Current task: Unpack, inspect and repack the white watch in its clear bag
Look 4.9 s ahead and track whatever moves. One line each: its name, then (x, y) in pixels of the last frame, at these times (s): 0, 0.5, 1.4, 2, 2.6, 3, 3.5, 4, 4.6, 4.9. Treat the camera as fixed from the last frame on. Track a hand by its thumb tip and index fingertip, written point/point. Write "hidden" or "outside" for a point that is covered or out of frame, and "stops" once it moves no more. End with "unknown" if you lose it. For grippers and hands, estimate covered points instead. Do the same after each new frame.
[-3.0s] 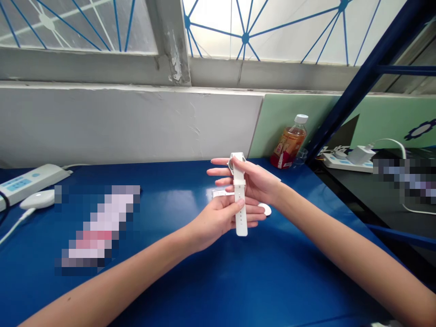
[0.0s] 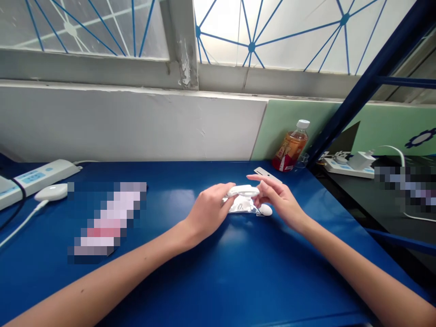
white wristwatch: (243, 191) (251, 193) (250, 198) (247, 198) hidden hidden hidden hidden hidden hidden
left hand: (237, 197)/(240, 191) (243, 216)/(244, 192) (232, 214)/(236, 194) stops
right hand: (260, 183)/(248, 179) (259, 193)/(255, 189) (258, 196)/(253, 197) (256, 204)/(246, 202) (257, 207)/(245, 205) (257, 210)/(245, 201) (250, 218)/(243, 209) (258, 199)/(251, 183) (253, 206)/(247, 202) (253, 199)/(251, 208)

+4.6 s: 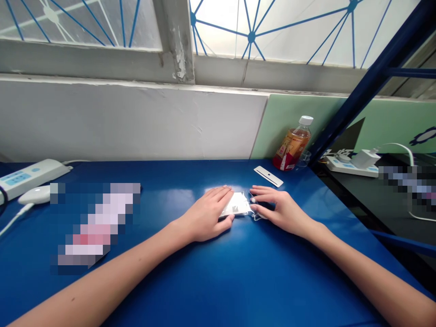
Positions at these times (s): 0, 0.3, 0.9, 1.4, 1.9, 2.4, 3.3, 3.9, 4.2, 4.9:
white wristwatch: hidden hidden hidden hidden hidden hidden (260, 206) (241, 208) (240, 206) (241, 202)
clear plastic bag with white card: (236, 205) (237, 206) (236, 206) (236, 207) (237, 206) (240, 205) (257, 212) (243, 215) (241, 212) (242, 210)
left hand: (232, 217)/(236, 194) (232, 219)/(239, 196) (233, 220)/(239, 197) (234, 221)/(238, 197) (234, 220)/(239, 197) (238, 218)/(241, 195) (223, 204)/(234, 182) (240, 230)/(242, 194) (239, 226)/(237, 191) (241, 231)/(236, 189)
right hand: (253, 208)/(247, 204) (253, 201)/(251, 211) (254, 210)/(243, 200) (247, 215)/(241, 198) (242, 231)/(241, 199) (258, 200)/(245, 192) (266, 188)/(264, 192) (251, 217)/(242, 197) (251, 230)/(242, 191) (252, 231)/(244, 190)

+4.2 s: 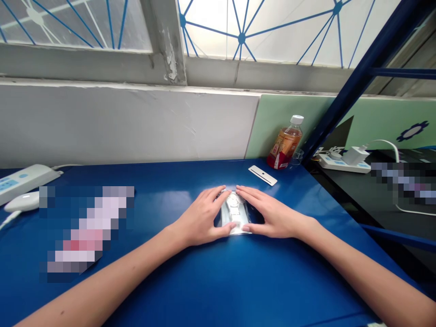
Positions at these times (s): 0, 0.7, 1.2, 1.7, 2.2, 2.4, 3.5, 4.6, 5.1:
clear plastic bag with white card: (235, 213) (235, 210) (235, 210) (235, 210) (235, 210) (231, 206) stops
left hand: (234, 226)/(231, 192) (236, 231)/(230, 190) (232, 233)/(226, 189) (232, 230)/(225, 190) (228, 223)/(225, 188) (223, 210)/(225, 191) (224, 228)/(224, 195) (224, 225)/(223, 195) (223, 221)/(223, 198)
right hand: (245, 230)/(236, 192) (246, 230)/(238, 190) (248, 233)/(241, 187) (248, 233)/(240, 187) (246, 219)/(240, 188) (248, 206)/(241, 191) (249, 218)/(242, 192) (248, 217)/(243, 191) (252, 227)/(240, 195)

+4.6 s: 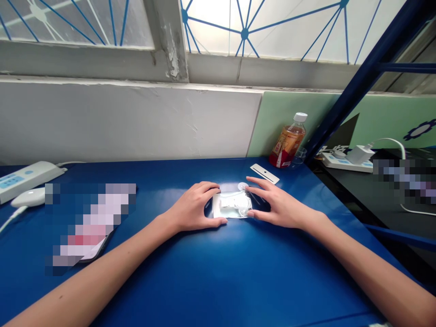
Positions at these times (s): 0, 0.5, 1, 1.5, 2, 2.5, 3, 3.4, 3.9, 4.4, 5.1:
left hand: (225, 223)/(224, 193) (224, 218)/(224, 196) (216, 202)/(225, 196) (226, 210)/(230, 195) (228, 224)/(231, 197) (229, 227)/(227, 198) (229, 227)/(224, 199) (228, 224)/(230, 195) (227, 223)/(229, 197) (227, 224)/(231, 199) (225, 219)/(232, 193)
right hand: (250, 215)/(245, 189) (253, 225)/(242, 193) (254, 203)/(244, 199) (251, 204)/(241, 190) (248, 225)/(241, 195) (251, 225)/(246, 199) (250, 224)/(244, 193) (249, 222)/(244, 194) (250, 204)/(241, 194) (252, 205)/(239, 199) (256, 205)/(244, 203)

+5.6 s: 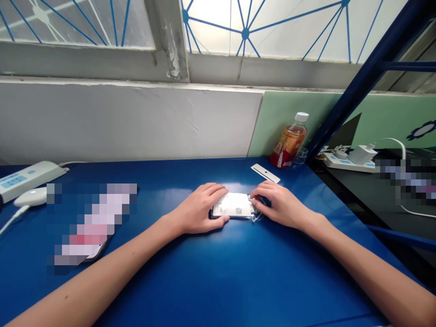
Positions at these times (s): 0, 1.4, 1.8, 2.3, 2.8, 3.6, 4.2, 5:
white wristwatch: hidden hidden hidden (251, 199) (256, 196) (258, 191) (248, 189) (237, 186)
clear plastic bag with white card: (234, 205) (231, 204) (229, 202) (228, 200) (227, 200) (229, 202) (222, 201) (222, 201)
left hand: (227, 219)/(232, 193) (227, 215)/(228, 193) (227, 213)/(227, 193) (226, 210)/(225, 192) (223, 210)/(223, 193) (227, 212)/(225, 189) (247, 260)/(275, 220) (249, 197)/(259, 216)
right hand: (254, 202)/(251, 202) (253, 209)/(244, 202) (248, 211)/(243, 202) (260, 207)/(253, 193) (259, 202)/(253, 194) (254, 160)/(250, 185) (234, 157)/(237, 177) (233, 164)/(214, 169)

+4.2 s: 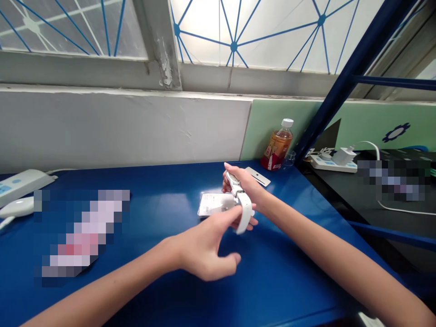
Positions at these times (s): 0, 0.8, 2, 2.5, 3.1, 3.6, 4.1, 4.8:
white wristwatch: (238, 193) (227, 190) (229, 189) (229, 189) (234, 182) stops
left hand: (237, 260)/(262, 221) (239, 200)/(249, 218) (235, 204)/(252, 222) (235, 203)/(252, 219) (237, 201)/(246, 211) (238, 202)/(249, 216) (243, 205)/(249, 215) (239, 203)/(247, 212)
right hand: (224, 162)/(228, 181) (224, 169)/(206, 174) (229, 165)/(208, 173) (231, 166)/(208, 175) (237, 160)/(220, 160) (225, 175)/(209, 171) (228, 168)/(211, 168) (235, 159)/(211, 167)

